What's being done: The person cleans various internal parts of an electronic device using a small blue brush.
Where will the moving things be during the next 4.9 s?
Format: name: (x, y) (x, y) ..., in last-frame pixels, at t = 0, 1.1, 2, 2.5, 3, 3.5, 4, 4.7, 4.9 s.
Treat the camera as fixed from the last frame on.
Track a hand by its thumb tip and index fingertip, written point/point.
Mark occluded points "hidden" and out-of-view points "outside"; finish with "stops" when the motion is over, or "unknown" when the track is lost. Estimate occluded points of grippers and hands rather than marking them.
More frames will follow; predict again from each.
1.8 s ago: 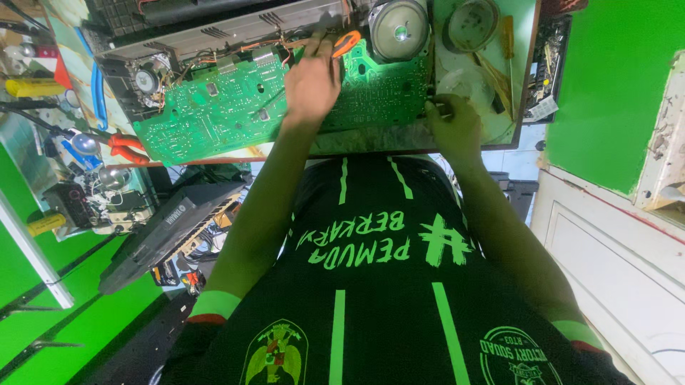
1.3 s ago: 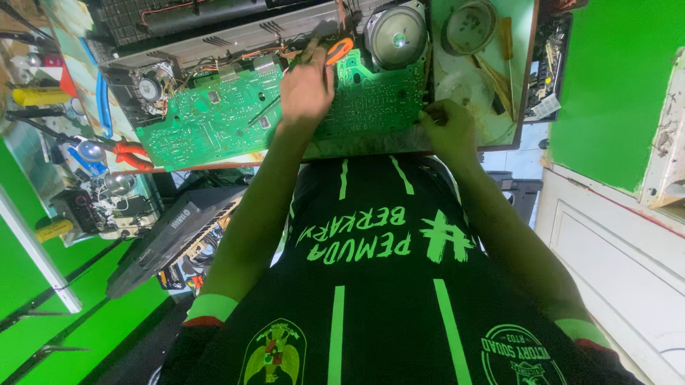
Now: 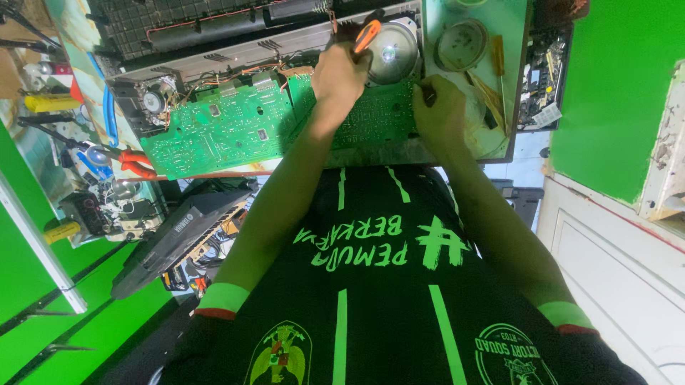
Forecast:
orange-handled screwdriver: (364, 40) (365, 37) (378, 49) (351, 31) (366, 53) (364, 59) (357, 62) (373, 69) (375, 71)
round metal speaker: (390, 52) (388, 46) (389, 58) (384, 46) (402, 40) (402, 42) (408, 44) (403, 49) (400, 48)
left hand: (367, 55)/(359, 55) (357, 47)/(357, 20) (377, 59)/(377, 25) (365, 37)/(359, 26) (360, 68)/(356, 51) (363, 72)/(359, 59) (353, 73)/(349, 60) (362, 82)/(363, 58) (362, 83)/(366, 61)
right hand: (415, 88)/(421, 90) (424, 64)/(419, 50) (390, 70)/(391, 37) (387, 68)/(397, 34) (404, 60)/(419, 28) (398, 47)/(422, 35) (402, 52)/(426, 41) (393, 61)/(419, 36) (394, 61)/(416, 23)

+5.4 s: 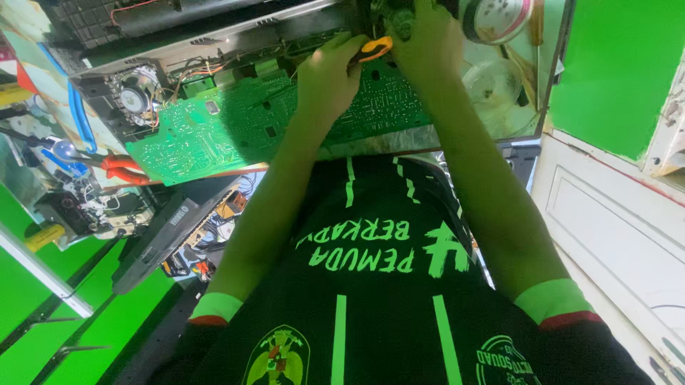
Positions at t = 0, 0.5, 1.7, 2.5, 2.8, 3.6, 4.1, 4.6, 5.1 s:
orange-handled screwdriver: (372, 49) (369, 48) (396, 144) (397, 154) (405, 164) (351, 144) (329, 138) (466, 177) (466, 177)
round metal speaker: (398, 19) (396, 16) outside stops
left hand: (357, 60)/(365, 34) (359, 62)/(363, 34) (382, 129)/(391, 97) (389, 142)/(382, 102) (389, 138)/(385, 128) (331, 125)/(335, 112) (289, 129)/(282, 112) (284, 146)/(270, 119) (219, 194)/(220, 193)
right hand: (388, 25)/outside (389, 41)/outside (454, 100)/(460, 97) (454, 104)/(464, 99) (419, 144)/(416, 122) (397, 119)/(397, 102) (379, 126)/(377, 91) (374, 134)/(376, 95) (316, 141)/(319, 136)

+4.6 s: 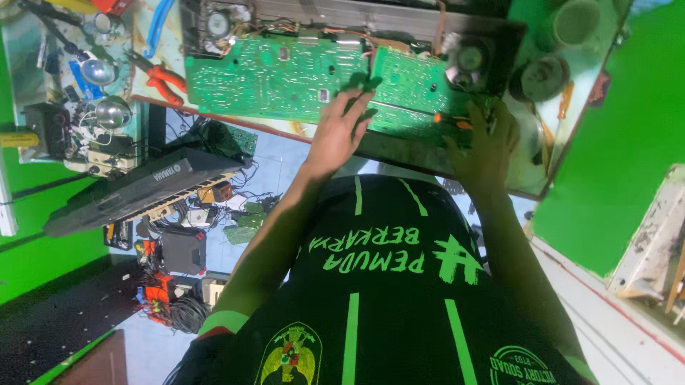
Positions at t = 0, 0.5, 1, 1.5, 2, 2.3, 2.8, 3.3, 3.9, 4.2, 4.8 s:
small blue brush: (159, 19) (159, 19) (159, 19) (159, 19) (159, 19) (330, 34) (386, 47) (452, 57) (428, 87) (421, 80) (409, 65)
left hand: (368, 122)/(371, 93) (318, 133)/(316, 134) (284, 146)/(283, 146) (264, 135)/(259, 117) (303, 98)/(294, 72) (301, 95)/(295, 76) (349, 125)/(353, 122) (373, 101)/(378, 77) (374, 93)/(372, 78) (378, 95)/(374, 82) (370, 95)/(370, 86)
right hand: (448, 142)/(471, 107) (430, 119)/(433, 116) (409, 128)/(412, 128) (363, 110)/(359, 100) (347, 115)/(346, 91) (336, 121)/(341, 103) (374, 91)/(365, 69) (466, 83)/(465, 64) (457, 108)/(459, 106) (465, 107)/(460, 122) (433, 81)/(440, 106)

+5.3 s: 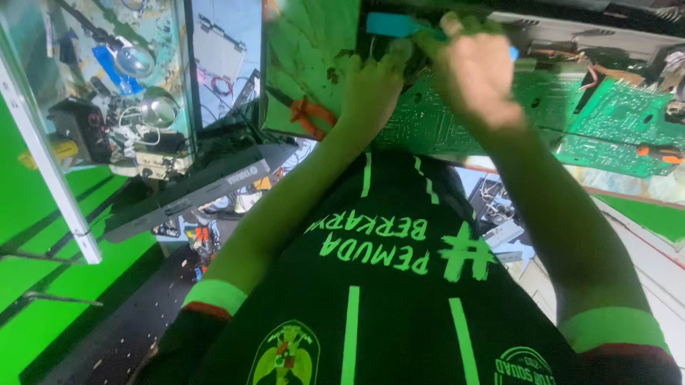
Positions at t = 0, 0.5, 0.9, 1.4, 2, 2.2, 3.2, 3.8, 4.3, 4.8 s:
small blue brush: (422, 29) (454, 12) outside (465, 9) (465, 28) (484, 37) (502, 47) (486, 60) (453, 67) (473, 70)
left hand: (392, 75)/(396, 63) (390, 76)/(397, 63) (390, 77)/(396, 65) (390, 79)/(395, 69) (388, 80)/(395, 70) (387, 82)/(396, 67) (410, 103)/(406, 74) (403, 91)/(400, 85) (406, 95)/(403, 88) (410, 107)/(411, 96)
right hand: (461, 58)/(461, 52) (483, 46)/(477, 56) (482, 50)/(471, 54) (484, 68)/(473, 64) (475, 71)/(476, 82) (472, 66)/(485, 88) (480, 100)/(459, 58) (478, 85)/(475, 64) (464, 119)/(441, 71) (421, 121)/(421, 129)

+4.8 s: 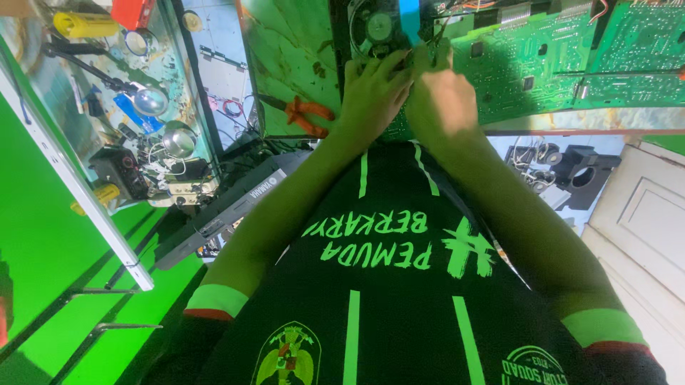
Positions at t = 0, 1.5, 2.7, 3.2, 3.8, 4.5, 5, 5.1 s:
small blue brush: (412, 32) (424, 53) (385, 47) (390, 64) (387, 51) (391, 63) (395, 61) (401, 46)
left hand: (410, 85)/(408, 72) (403, 99)/(408, 81) (367, 42)/outside (370, 38)/outside (372, 44)/outside (379, 77)/outside (382, 75)/outside (380, 76)/outside
right hand: (425, 96)/(427, 104) (459, 111)/(447, 67) (383, 104)/(388, 113) (410, 116)/(383, 66) (396, 68)/(385, 44) (418, 82)/(410, 82) (423, 96)/(388, 52) (428, 82)/(389, 32)

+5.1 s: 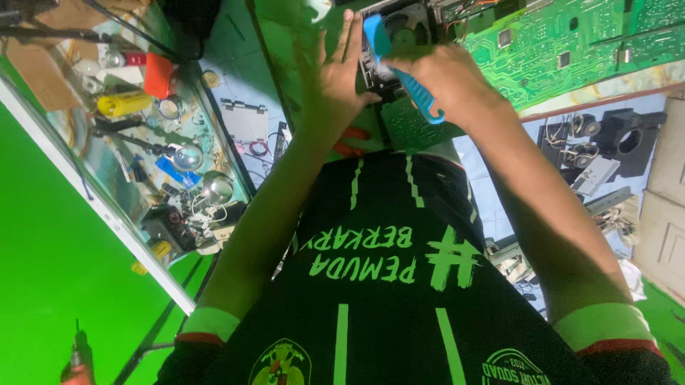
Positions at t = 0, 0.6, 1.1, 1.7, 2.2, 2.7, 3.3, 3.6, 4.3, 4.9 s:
small blue brush: (398, 70) (396, 81) (400, 87) (460, 61) (439, 41) (438, 52) (443, 44) (445, 42) (448, 39) (425, 30)
left hand: (385, 99)/(356, 13) (383, 96)/(360, 11) (382, 94)/(356, 10) (381, 98)/(360, 14) (384, 89)/(367, 16) (386, 78)/(364, 24) (392, 86)/(376, 50) (390, 83)/(374, 60) (388, 70)/(363, 51) (390, 59)/(378, 42)
right hand: (432, 97)/(384, 59) (427, 81)/(392, 62) (439, 87)/(392, 74) (441, 61)/(435, 48) (419, 61)/(414, 45) (419, 71)/(413, 59) (427, 59)/(420, 55) (443, 54)/(432, 47) (436, 51)/(428, 46) (477, 2)/(482, 13)

